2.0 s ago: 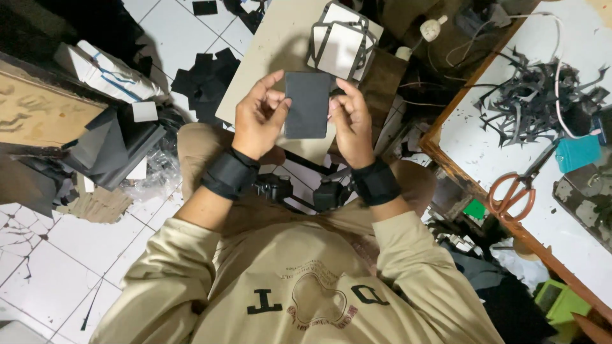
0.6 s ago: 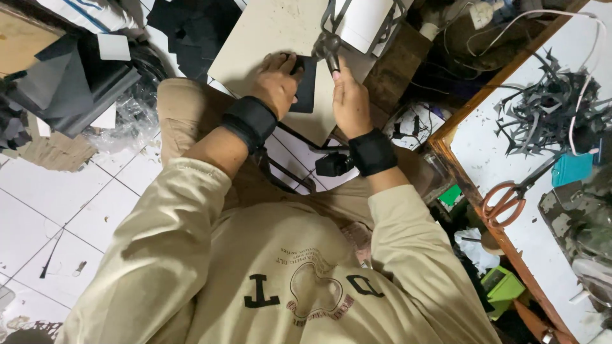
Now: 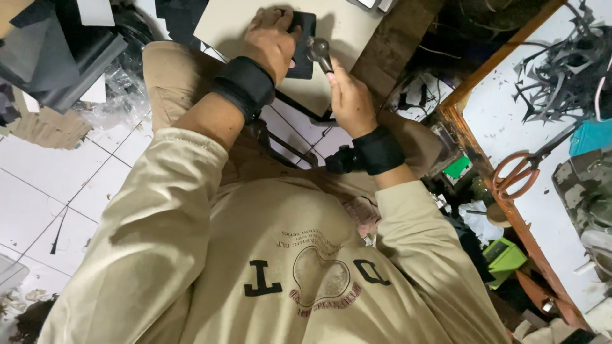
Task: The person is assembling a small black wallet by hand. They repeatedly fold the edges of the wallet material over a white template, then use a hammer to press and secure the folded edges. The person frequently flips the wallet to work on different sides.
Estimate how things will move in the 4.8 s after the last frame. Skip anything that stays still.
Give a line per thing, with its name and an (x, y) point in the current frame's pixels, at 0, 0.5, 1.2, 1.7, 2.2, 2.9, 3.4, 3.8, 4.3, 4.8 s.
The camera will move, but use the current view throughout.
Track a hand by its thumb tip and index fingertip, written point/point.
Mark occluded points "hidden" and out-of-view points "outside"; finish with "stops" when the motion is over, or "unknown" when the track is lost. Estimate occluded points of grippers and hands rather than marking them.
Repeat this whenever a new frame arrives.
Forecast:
metal hammer: (325, 63) (326, 81) (349, 51) (340, 61) (332, 77) (354, 64) (342, 36) (344, 40) (331, 58) (323, 74)
left hand: (290, 56)/(299, 25) (288, 53)/(295, 19) (293, 65)/(294, 31) (295, 67)/(300, 32) (292, 64)/(301, 21) (292, 28)/(271, 29) (293, 68)/(301, 36) (291, 65)/(300, 36) (288, 59)/(299, 25) (291, 53)/(298, 29)
right hand: (330, 76)/(331, 57) (329, 90)/(330, 69) (351, 63)/(352, 42) (345, 70)/(344, 52) (336, 88)/(338, 70) (356, 77)/(359, 60) (345, 53)/(348, 31) (347, 54)/(350, 32) (336, 69)/(335, 52) (328, 85)/(327, 66)

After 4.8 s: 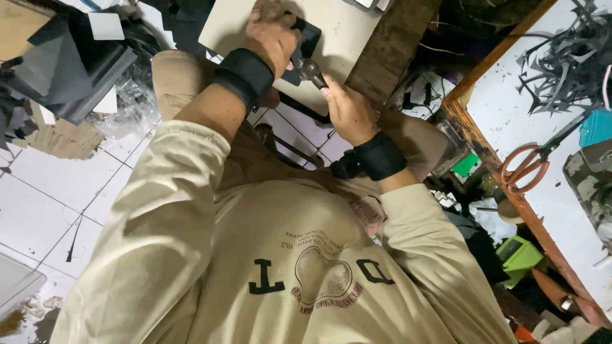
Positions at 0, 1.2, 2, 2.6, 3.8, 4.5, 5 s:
black wallet piece: (301, 48) (292, 51) (297, 46) outside hidden hidden hidden
metal hammer: (318, 81) (335, 77) (311, 94) (355, 88) (381, 81) (386, 48) (386, 48)
black wallet piece with white template: outside outside outside outside outside (346, 87) (328, 86)
left hand: (288, 61)/(295, 37) (297, 56)/(262, 14) (299, 55)/(260, 10) outside outside (321, 59)/(323, 43) (310, 57)/(310, 57)
right hand: (324, 92)/(322, 73) (334, 87)/(337, 72) (319, 101)/(319, 87) (360, 87)/(367, 74) (350, 94)/(361, 73) (332, 75)/(333, 71) (319, 69)/(321, 67)

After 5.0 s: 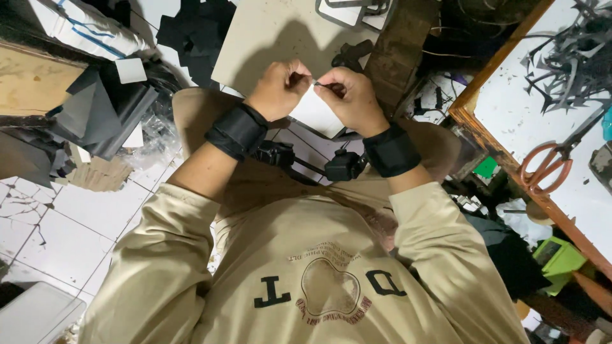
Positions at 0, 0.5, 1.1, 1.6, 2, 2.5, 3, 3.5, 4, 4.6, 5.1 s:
left hand: (308, 80)/(308, 79) (309, 81)/(304, 82) (300, 73)/(296, 68) (302, 116)/(300, 93) (301, 110)/(302, 78) (300, 113)/(304, 80) (302, 109)/(308, 78) (296, 111)/(304, 82) (297, 110)/(306, 80) (294, 111)/(302, 77) (299, 107)/(297, 94)
right hand: (317, 90)/(319, 88) (310, 89)/(314, 87) (311, 84)/(311, 79) (312, 84)/(309, 78) (318, 92)/(308, 82) (322, 92)/(311, 80) (320, 99)/(311, 84) (327, 99)/(315, 88) (336, 105)/(324, 95) (341, 108)/(330, 99) (334, 106)/(323, 90)

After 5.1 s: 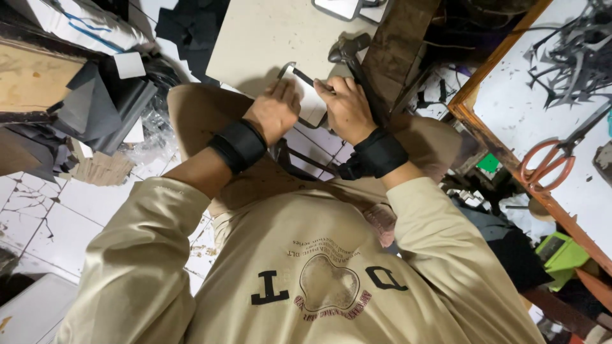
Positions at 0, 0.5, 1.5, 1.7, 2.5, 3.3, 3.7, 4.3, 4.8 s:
black wallet piece with white template: (305, 95) (280, 40) (307, 48) (321, 70) (304, 97) (308, 100) (307, 105) (307, 103) (306, 98)
left hand: (292, 101)/(290, 88) (259, 62)/(252, 67) (276, 66)/(268, 69) (292, 101)/(300, 82) (296, 81)/(298, 77) (301, 105)/(300, 93) (304, 109)/(309, 75) stops
right hand: (328, 99)/(315, 83) (335, 78)/(334, 63) (330, 75)/(329, 52) (339, 63)/(329, 58) (321, 77)/(316, 78) (314, 75)/(316, 71) (322, 89)/(312, 80) (326, 93)/(317, 84) (330, 94)/(322, 85)

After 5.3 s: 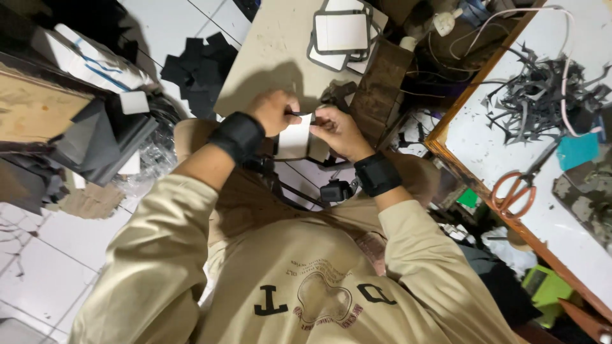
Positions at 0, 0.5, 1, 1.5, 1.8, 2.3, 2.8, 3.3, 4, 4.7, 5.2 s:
black wallet piece with white template: (297, 137) (306, 123) (305, 123) (307, 126) (307, 126) (307, 125) (306, 124) (307, 125) (305, 126) (294, 119) (299, 121)
left hand: (298, 125)/(293, 116) (296, 120)/(284, 108) (303, 129)/(297, 110) (301, 129)/(302, 103) (300, 128)/(304, 109) (299, 128)/(307, 110) (293, 127)/(311, 109) (291, 128)/(313, 113) (291, 129)/(315, 115) (311, 123)/(327, 117) (301, 138)/(305, 122)
right hand: (313, 128)/(314, 116) (305, 108)/(304, 103) (313, 111)/(305, 105) (318, 119)/(308, 114) (320, 120)/(311, 114) (324, 122)/(314, 115) (326, 123)/(319, 120) (325, 123)/(321, 118) (327, 124)/(322, 119) (325, 121)/(325, 119) (321, 123)/(319, 119)

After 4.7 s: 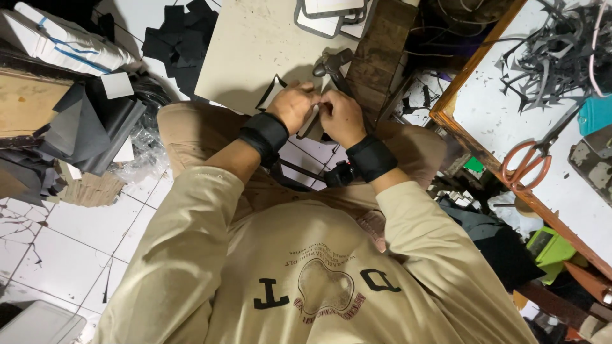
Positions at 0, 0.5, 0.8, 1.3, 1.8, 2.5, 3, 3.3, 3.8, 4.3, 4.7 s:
metal hammer: (341, 84) (341, 84) (341, 84) (341, 84) (341, 84) (333, 86) (317, 112) (311, 111) (286, 100) (317, 77) (325, 89)
black wallet piece with white template: (287, 103) (293, 105) (289, 103) (288, 104) (291, 103) (285, 106) (285, 101) (285, 101) (283, 100) (288, 97) (267, 64)
left hand: (305, 106)/(323, 99) (295, 124)/(299, 106) (295, 117)/(308, 99) (290, 118)/(306, 101) (293, 119)/(309, 99) (292, 131)/(294, 114) (286, 121)/(289, 114) (286, 121)/(290, 115) (287, 127)/(291, 118) (280, 127)/(288, 118) (242, 59)/(246, 52)
right hand: (320, 104)/(321, 102) (317, 107)/(313, 102) (319, 110)/(311, 102) (319, 110)/(317, 104) (322, 118)/(318, 108) (335, 97)/(344, 75) (322, 118)/(334, 112) (318, 114)/(331, 109) (300, 102)/(312, 97) (325, 81)/(334, 71) (329, 94)/(335, 78)

